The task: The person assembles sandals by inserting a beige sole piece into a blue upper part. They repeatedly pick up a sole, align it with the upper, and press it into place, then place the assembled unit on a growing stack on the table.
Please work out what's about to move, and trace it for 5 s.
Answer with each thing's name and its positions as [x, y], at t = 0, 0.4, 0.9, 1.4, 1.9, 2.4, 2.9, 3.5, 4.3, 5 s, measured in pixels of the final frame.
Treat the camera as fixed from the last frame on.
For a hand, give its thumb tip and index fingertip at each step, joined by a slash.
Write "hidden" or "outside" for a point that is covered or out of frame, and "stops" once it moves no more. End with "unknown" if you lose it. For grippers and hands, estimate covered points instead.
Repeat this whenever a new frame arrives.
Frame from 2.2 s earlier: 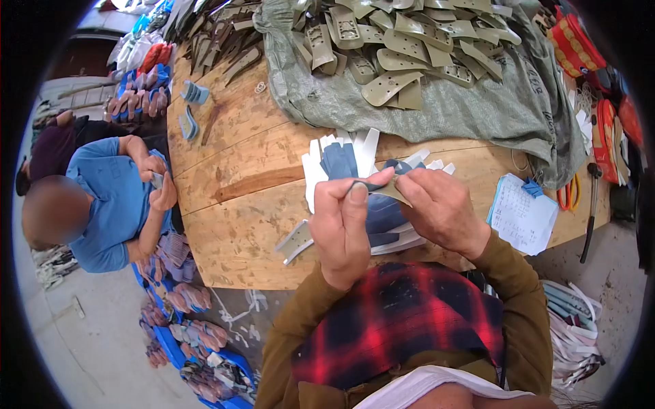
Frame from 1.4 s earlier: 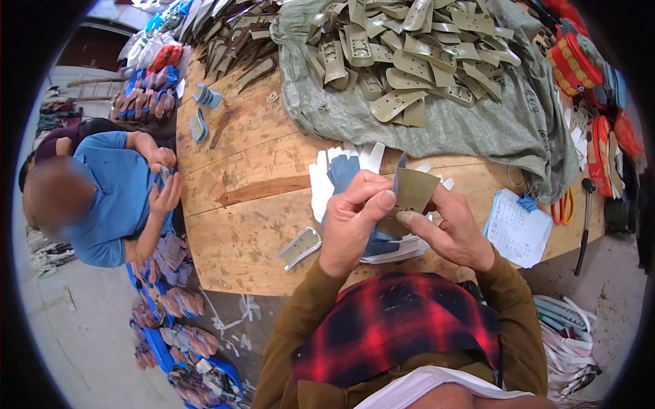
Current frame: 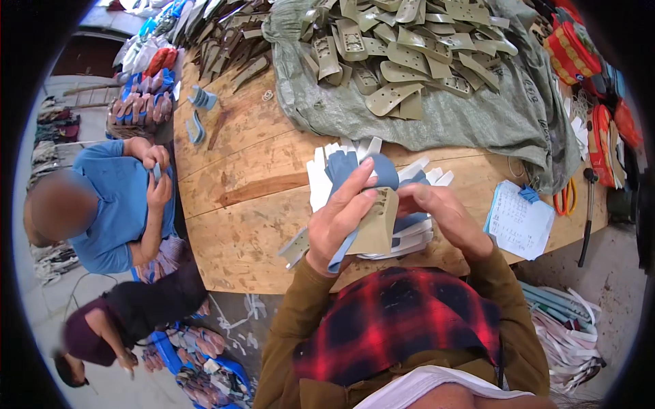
beige sole piece: [376, 220] [361, 219] [369, 204] [362, 188] [374, 183] [381, 190] [382, 177] [348, 214] [154, 160] [154, 160]
blue upper strip: [379, 174] [383, 177] [382, 168] [387, 176] [383, 185] [388, 179] [392, 171] [332, 208] [156, 155] [156, 155]
blue upper strip: hidden hidden hidden hidden hidden hidden hidden hidden [345, 223] [355, 201]
left hand: [379, 213]/[372, 193] [373, 218]/[364, 206] [373, 201]/[368, 193] [364, 200]/[365, 189] [364, 200]/[365, 183] [368, 193]/[366, 178] [377, 180]/[368, 164] [366, 205]/[354, 198] [314, 220]/[311, 223] [329, 199]/[349, 188]
right hand: [410, 198]/[390, 188] [397, 182]/[385, 181] [393, 179]/[385, 175] [401, 179]/[388, 170] [415, 174]/[397, 176] [407, 171]/[393, 167] [427, 166]/[408, 154] [417, 131]/[411, 143] [366, 241]/[366, 228] [434, 121]/[434, 122]

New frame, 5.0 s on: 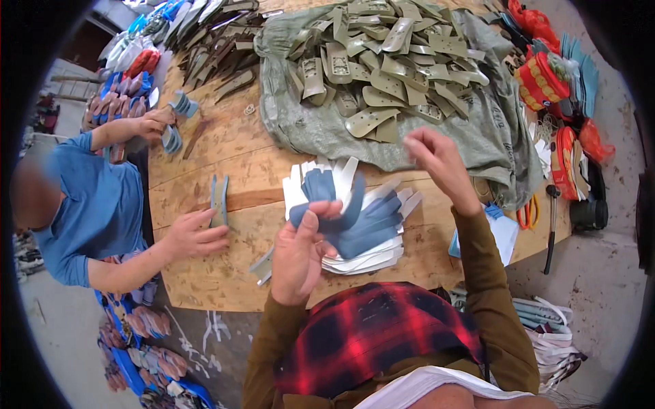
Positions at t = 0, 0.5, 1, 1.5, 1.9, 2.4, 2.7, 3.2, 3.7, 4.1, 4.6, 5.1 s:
beige sole piece: [370, 121] [370, 121] [436, 134] [482, 132] [403, 173] [385, 189] [384, 189] [382, 222] [374, 219] [373, 214] [381, 206] [374, 204]
blue upper strip: [333, 217] [338, 198] [333, 190] [343, 191] [351, 199] [348, 201] [346, 197] [343, 191] [355, 206] [356, 210] [362, 192] [355, 199]
left hand: [308, 213]/[326, 204] [319, 191]/[344, 179] [305, 182]/[332, 164] [311, 180]/[335, 161] [329, 185]/[353, 168] [332, 188]/[353, 171] unknown
right hand: [407, 145]/[407, 146] [379, 116]/[382, 126] [443, 144]/[446, 129] [487, 138]/[485, 130] [399, 190]/[407, 157] [379, 205]/[388, 179] [377, 206]/[387, 176] [389, 227]/[389, 214] [386, 228]/[384, 214] [382, 225]/[383, 210] [378, 224]/[381, 199] [375, 223]/[377, 197]

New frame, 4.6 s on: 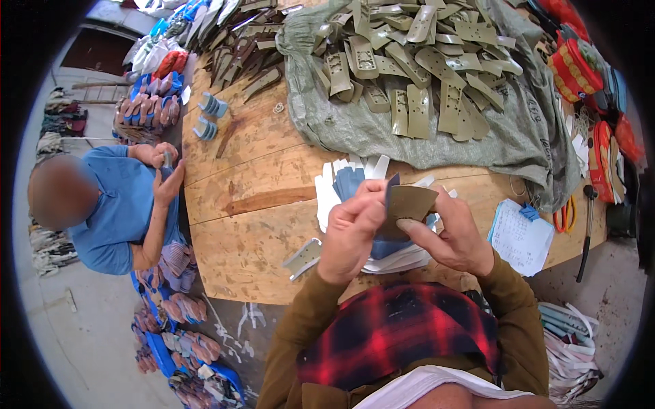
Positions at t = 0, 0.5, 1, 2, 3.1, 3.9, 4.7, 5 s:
beige sole piece: [408, 210] [402, 207] [387, 207] [383, 222] [379, 212] [162, 174] stops
blue upper strip: [390, 194] [382, 201] [367, 208] [403, 190] [389, 191] [160, 172] stops
blue upper strip: hidden hidden hidden hidden hidden [372, 233] [378, 228] [390, 226]
left hand: [380, 208]/[396, 197] [375, 169]/[389, 175] [391, 215]/[392, 188] [373, 218]/[372, 214] [383, 213]/[384, 197] [270, 217]/[268, 203] [372, 238]/[363, 203] [372, 243]/[361, 203]
right hand: [407, 227]/[410, 200] [403, 226]/[405, 199] [399, 232]/[403, 183] [398, 204]/[387, 192] [395, 205]/[382, 199] [383, 246]/[388, 237] [391, 230]/[392, 230] [400, 224]/[401, 228]

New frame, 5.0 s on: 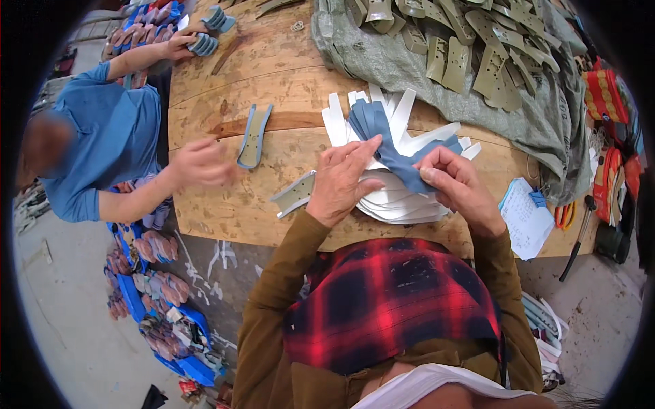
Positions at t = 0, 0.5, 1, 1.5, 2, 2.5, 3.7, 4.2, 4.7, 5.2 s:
beige sole piece: [489, 73] [489, 73] [489, 73] [489, 73] [525, 114] [424, 164] [506, 128] [471, 145] [462, 153] [461, 151]
blue upper strip: [409, 172] [388, 165] [369, 151] [426, 130] [409, 124] [409, 127] [422, 147] [413, 149] stops
left hand: [381, 188]/[378, 141] [406, 217]/[405, 185] [360, 177]/[396, 167] [411, 118]/[430, 110] [384, 107]/[410, 96] [381, 112]/[405, 97] [390, 124]/[418, 116] [392, 125]/[421, 119] [397, 127]/[425, 121] [401, 128]/[428, 122]
right hand: [423, 171]/[421, 176] [390, 165]/[397, 167] [396, 164]/[389, 168] [506, 71]/[491, 47] [514, 117]/[517, 112] [417, 178]/[424, 152] [496, 141]/[497, 124] [459, 163]/[459, 135] [453, 170]/[458, 144] [453, 168]/[457, 143]

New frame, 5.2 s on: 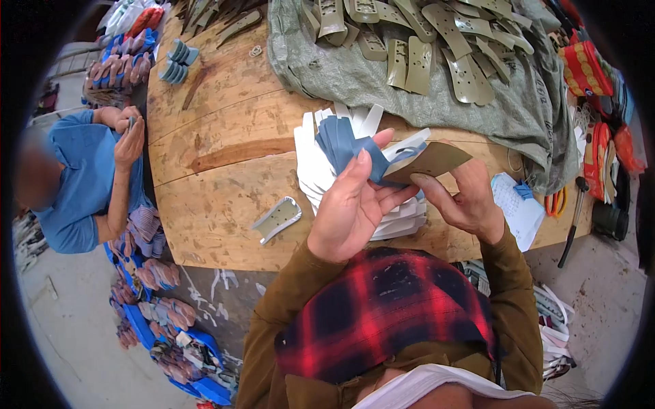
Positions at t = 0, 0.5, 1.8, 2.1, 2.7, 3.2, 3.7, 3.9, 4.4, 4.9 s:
beige sole piece: [426, 164] [417, 192] [406, 181] [403, 185] [372, 179] [352, 209] [367, 186] [371, 184] [370, 165] [366, 187]
blue upper strip: [379, 165] [384, 156] hidden [386, 173] [373, 134] [389, 152] [391, 144] [398, 148] [388, 163] [382, 171]
left hand: [360, 149]/[391, 136] [367, 162]/[354, 183] [426, 152]/[422, 126] [388, 154]/[385, 164] [362, 172]/[368, 144] [365, 203]/[348, 188] [357, 184]/[357, 173] [352, 183]/[356, 173] [346, 173]/[349, 159] [372, 192]/[373, 174]
right hand: [421, 181]/[421, 155] [426, 196]/[422, 175] [398, 198]/[385, 167] [404, 200]/[390, 167] [407, 178]/[416, 122] [390, 158]/[372, 155] [384, 157]/[370, 151] [391, 154]/[376, 151] [418, 151]/[391, 147] [379, 162]/[375, 170]

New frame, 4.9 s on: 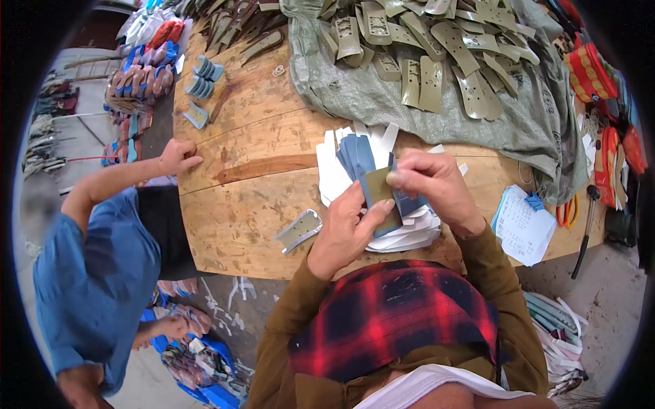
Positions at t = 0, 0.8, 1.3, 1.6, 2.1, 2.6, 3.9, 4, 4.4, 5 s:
beige sole piece: [382, 198] [243, 167] stops
blue upper strip: [395, 184] [237, 190] stops
beige sole piece: [474, 95] [474, 95] [474, 95] [474, 95] [474, 95] hidden [459, 145] [434, 155] [425, 162] [425, 164]
blue upper strip: hidden [381, 194] [385, 195] [384, 194] [387, 146] [463, 96] [398, 175] [389, 172] [385, 175] [381, 166]
left hand: [388, 205]/[389, 188] [348, 209]/[344, 195] [379, 200]/[380, 203] [378, 199]/[378, 202] [353, 207]/[353, 197] [384, 218]/[382, 187] [371, 159]/[395, 145] [369, 160]/[392, 144] [370, 160]/[391, 144] [373, 162]/[396, 145]
right hand: [394, 176]/[390, 184] [402, 207]/[406, 199] [400, 200]/[403, 186] [394, 207]/[393, 199] [418, 133]/[412, 136] [473, 85]/[458, 79] [448, 157]/[443, 136] [424, 176]/[423, 148] [414, 182]/[414, 148] [414, 182]/[417, 150]

